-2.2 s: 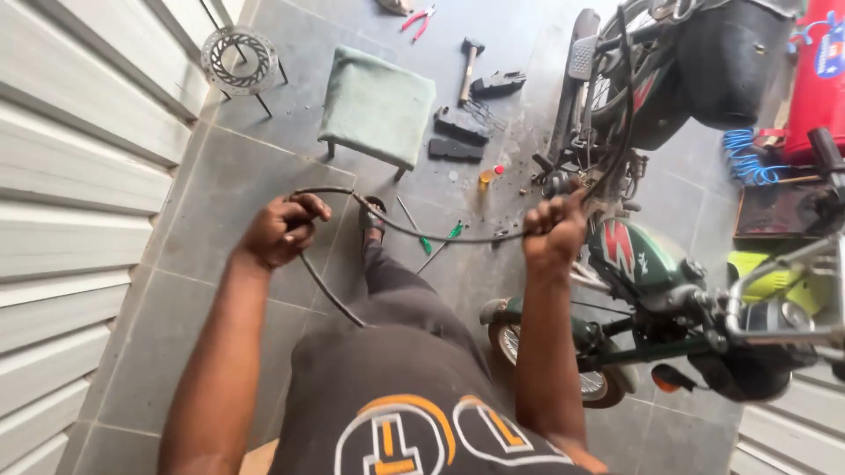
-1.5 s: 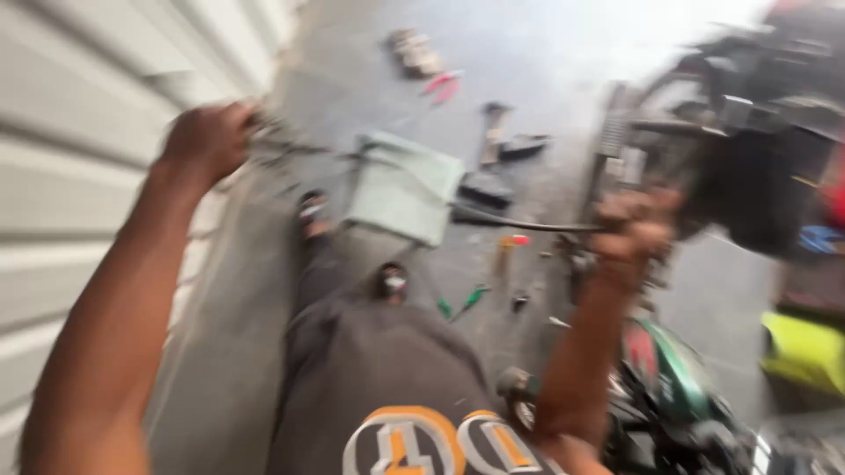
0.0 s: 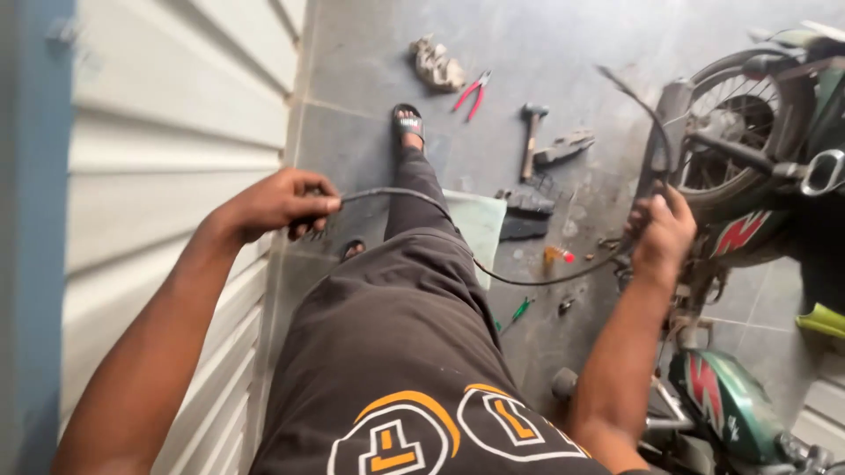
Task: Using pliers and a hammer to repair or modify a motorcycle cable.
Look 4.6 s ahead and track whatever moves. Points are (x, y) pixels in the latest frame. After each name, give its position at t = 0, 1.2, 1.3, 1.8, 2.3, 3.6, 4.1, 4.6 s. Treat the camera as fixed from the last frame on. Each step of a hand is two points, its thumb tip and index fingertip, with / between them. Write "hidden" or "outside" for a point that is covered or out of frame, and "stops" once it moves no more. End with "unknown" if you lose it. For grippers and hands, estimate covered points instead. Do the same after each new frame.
black motorcycle cable: (508, 281) (450, 61) (456, 58) (467, 84) (458, 83) (471, 87) (479, 84) (462, 63)
left hand: (337, 207)/(337, 212) (387, 109)/(375, 103) (385, 114)/(376, 107) (376, 113)/(373, 110) (383, 105)/(380, 97) (393, 103)/(393, 112) (398, 95)/(406, 110) (411, 95)/(414, 105)
right hand: (658, 198)/(662, 186) (399, 110)/(400, 102) (395, 113)/(399, 106) (418, 110)/(415, 106) (425, 107)/(423, 106) (426, 83)/(421, 71) (468, 119)/(488, 106) (474, 121)/(492, 116)

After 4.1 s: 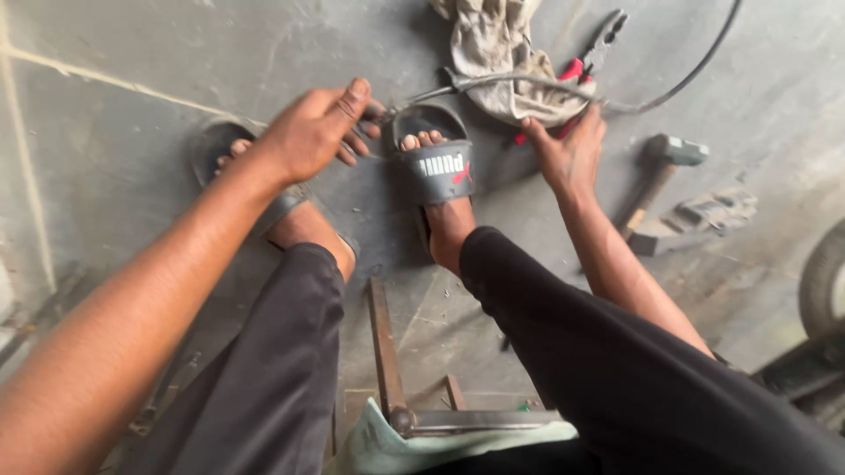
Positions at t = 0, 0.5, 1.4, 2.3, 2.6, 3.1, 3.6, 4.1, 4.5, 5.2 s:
black motorcycle cable: (634, 107) (598, 4) (614, 5) (608, 3) outside outside outside outside (697, 4) (646, 14)
red-handled pliers: (584, 69) (592, 96) (543, 132) (349, 103) (357, 68) (336, 57) (360, 32) (327, 44) (424, 93) (363, 46)
wooden-handled hammer: (657, 178) (657, 178) (657, 178) (657, 178) (657, 178) (657, 178) (657, 178) (645, 183) (642, 137) (426, 10)
left hand: (356, 83)/(377, 115) (400, 87)/(403, 110) (371, 68)/(373, 66) (363, 68)/(359, 28) (374, 129)/(349, 106) (373, 127)/(355, 110) (361, 115)/(342, 69) (358, 108)/(337, 99) (371, 132)/(374, 103) (385, 106)/(358, 92)
right hand: (529, 126)/(584, 102) (541, 132)/(582, 122) (526, 199)/(512, 177) (456, 173)/(432, 139) (398, 134)/(399, 114) (375, 132)/(355, 111) (502, 131)/(517, 111) (612, 196)/(623, 186) (591, 171)/(631, 149) (429, 51)/(455, 34)

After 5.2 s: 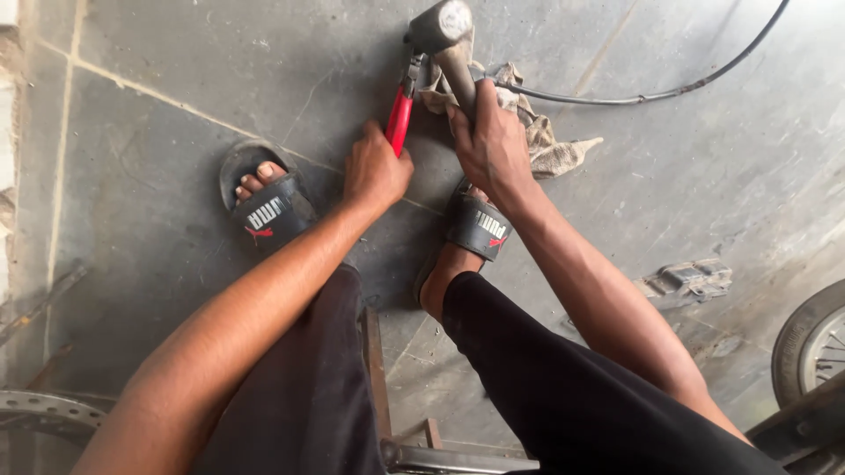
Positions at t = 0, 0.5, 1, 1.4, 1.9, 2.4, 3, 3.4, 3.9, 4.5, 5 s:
black motorcycle cable: (639, 99) (635, 99) (633, 98) (628, 100) (630, 102) (624, 104) (625, 105) (631, 104) (621, 106) (592, 113) (592, 113)
red-handled pliers: (405, 95) (400, 103) (394, 102) (377, 82) (380, 84) (380, 84) (378, 87) (378, 84) (371, 87) (350, 98) (407, 152)
wooden-handled hammer: (457, 73) (450, 74) (442, 93) (467, 86) (455, 65) (458, 72) (470, 74) (446, 79) (462, 92) (580, 229) (574, 225)
left hand: (403, 148)/(379, 133) (396, 150)/(373, 134) (389, 153)/(364, 133) (337, 129)/(331, 113) (345, 139)/(339, 120) (346, 136)/(341, 116) (339, 137)/(337, 120) (344, 133)/(340, 115) (354, 129)/(332, 120) (355, 144)/(355, 122) (405, 236)/(394, 187)
right hand: (451, 106)/(476, 94) (451, 102)/(473, 85) (443, 127)/(464, 110) (461, 125)/(479, 113) (453, 90)/(479, 80) (453, 94)/(478, 86) (463, 105)/(486, 97) (440, 116)/(465, 108) (454, 115)/(473, 105) (572, 235)/(580, 243) (388, 180)/(385, 148)

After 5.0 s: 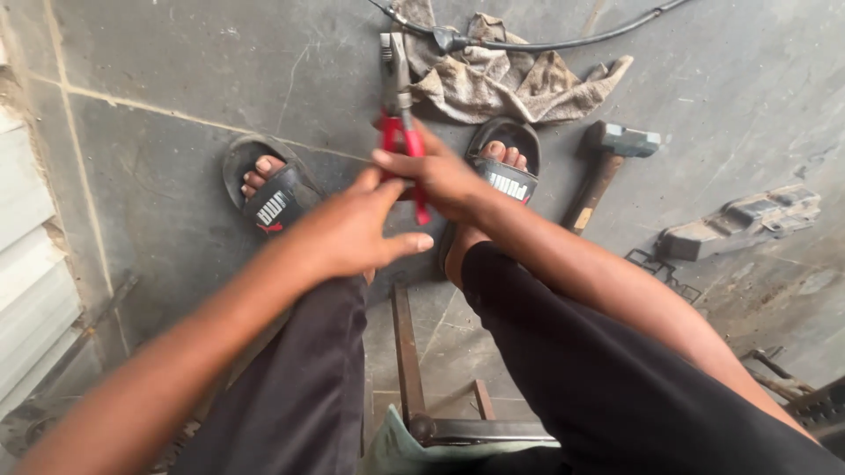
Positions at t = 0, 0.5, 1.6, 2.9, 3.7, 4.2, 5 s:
black motorcycle cable: (607, 34) hidden (600, 36) (559, 39) (559, 44) (553, 43) (559, 52)
red-handled pliers: (399, 119) (410, 112) (412, 107) (425, 161) (402, 128) (410, 130) (417, 125)
right hand: (380, 154)/(377, 118) (413, 163)/(398, 117) (417, 152)/(405, 115) (450, 198)/(426, 229) (407, 195)/(399, 163) (420, 189)/(409, 165) (422, 188)/(417, 160)

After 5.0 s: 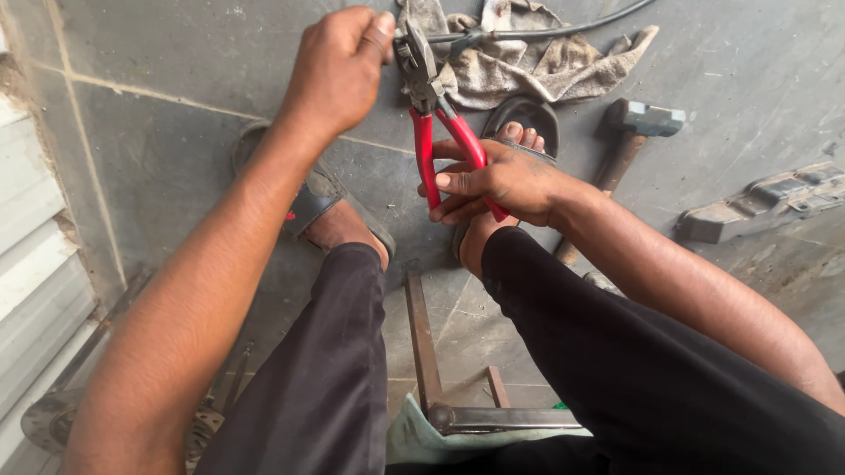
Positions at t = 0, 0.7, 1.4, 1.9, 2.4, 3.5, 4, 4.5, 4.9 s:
black motorcycle cable: (581, 28) (592, 28) (598, 15) (561, 8) hidden (656, 8) outside outside (684, 2)
red-handled pliers: (432, 111) (433, 107) (426, 108) (448, 142) (438, 126) (388, 26) (394, 23) (387, 27) (386, 31)
wooden-handled hammer: (627, 149) (627, 149) (627, 149) (627, 149) hidden (625, 155) (550, 42) (519, 17) (502, 14)
left hand: (387, 16)/(380, 58) (423, 24)/(416, 45) (443, 123)/(484, 126) (527, 145)/(538, 175) (495, 153)/(503, 146) (378, 70)/(343, 60) (351, 83)/(342, 63) stops
right hand: (439, 176)/(432, 147) (441, 176)/(417, 134) (490, 141)/(429, 159) (545, 164)/(454, 227) (462, 177)/(436, 209) (600, 168)/(627, 156) (522, 75)/(561, 33) (485, 26)/outside (480, 13)/outside

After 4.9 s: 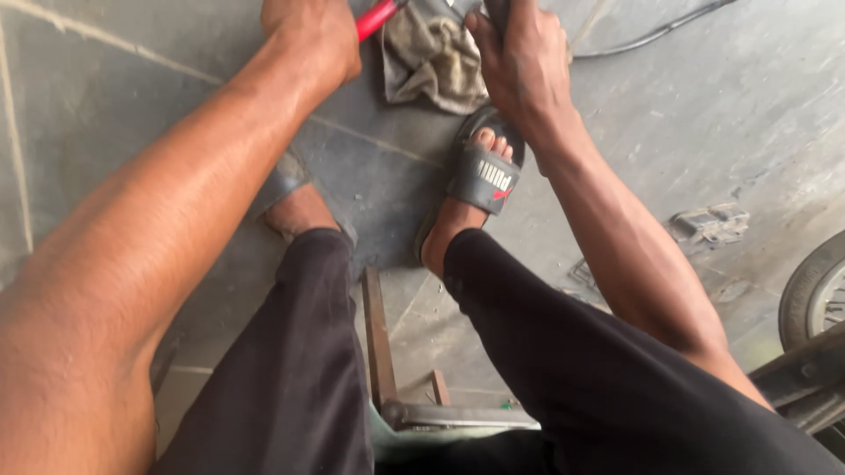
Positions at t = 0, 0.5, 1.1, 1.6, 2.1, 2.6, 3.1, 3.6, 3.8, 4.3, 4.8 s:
black motorcycle cable: (647, 40) (639, 33) (625, 39) (625, 39) (636, 36) (642, 82) (619, 50) (653, 70) (685, 80) (662, 75) (635, 95)
red-handled pliers: (379, 13) (378, 6) (342, 34) (348, 10) (348, 10) (348, 10) (348, 10) (348, 10) (348, 10) (348, 10) (331, 34)
wooden-handled hammer: (499, 16) (541, 47) (568, 196) (599, 183) stops
dirty beige rag: (440, 59) (440, 59) (440, 59) (431, 74) (407, 204) (443, 152) stops
left hand: (338, 66)/(327, 47) (358, 57)/(321, 45) (338, 102)/(326, 96) (440, 105)/(437, 45) (434, 173)/(428, 159) (447, 103)/(448, 38) (490, 104)/(457, 71) (455, 113)/(449, 111) (459, 70)/(426, 98) (420, 60)/(405, 92) (344, 92)/(301, 47)
right hand: (474, 13)/outside (518, 75)/(552, 48) (575, 179)/(590, 176) (452, 116)/(445, 80) (457, 29)/(466, 7) (488, 115)/(502, 107) (493, 102)/(499, 93) (497, 161)/(487, 140) (510, 114)/(515, 81) (487, 129)/(479, 107) (461, 60)/(463, 41)

